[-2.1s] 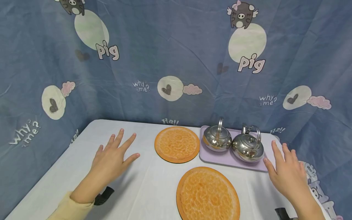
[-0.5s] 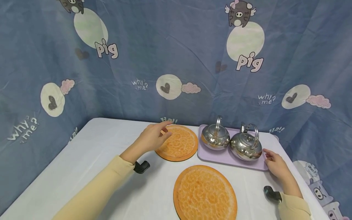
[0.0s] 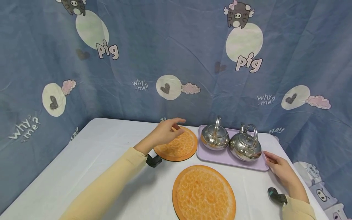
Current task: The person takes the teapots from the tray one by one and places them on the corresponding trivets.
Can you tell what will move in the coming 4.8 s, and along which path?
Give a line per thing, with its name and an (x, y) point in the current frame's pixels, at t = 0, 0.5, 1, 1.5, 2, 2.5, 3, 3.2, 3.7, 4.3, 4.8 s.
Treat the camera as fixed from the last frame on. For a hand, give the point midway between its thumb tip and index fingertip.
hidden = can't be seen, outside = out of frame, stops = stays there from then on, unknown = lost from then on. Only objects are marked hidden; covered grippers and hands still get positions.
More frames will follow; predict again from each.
small steel teapot: (215, 137) (215, 137) (215, 137) (215, 137) (216, 137) (216, 137) (216, 138) (215, 137) (214, 134) (208, 130) (202, 127)
left hand: (181, 125) (191, 117) (197, 114) (205, 115) (211, 119) (213, 120) (213, 121) (213, 121) (212, 118) (206, 113) (199, 111)

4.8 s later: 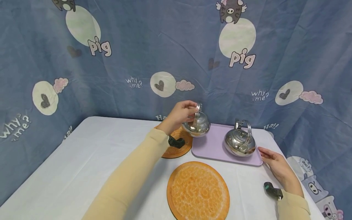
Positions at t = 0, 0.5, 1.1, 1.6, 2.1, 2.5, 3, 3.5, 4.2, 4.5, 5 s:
small steel teapot: (196, 124) (189, 125) (177, 126) (173, 130) stops
left hand: (193, 108) (185, 108) (172, 110) (167, 114) (163, 116) (163, 117) (162, 116) (162, 117) (164, 111) (170, 109) (186, 108)

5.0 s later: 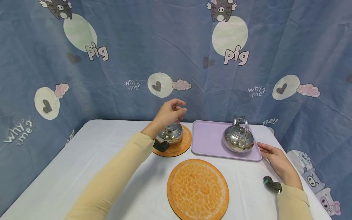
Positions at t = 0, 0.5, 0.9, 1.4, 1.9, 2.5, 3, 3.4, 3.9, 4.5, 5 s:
left hand: (182, 107) (196, 108) (211, 113) (226, 118) (235, 121) (241, 122) (241, 123) (241, 122) (241, 123) stops

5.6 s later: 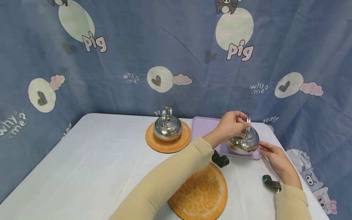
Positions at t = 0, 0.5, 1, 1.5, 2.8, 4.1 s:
large steel teapot: (243, 139) (238, 138) (230, 139) (224, 142) (209, 157) (195, 177)
left hand: (244, 122) (238, 121) (230, 120) (223, 122) (206, 139) (191, 162)

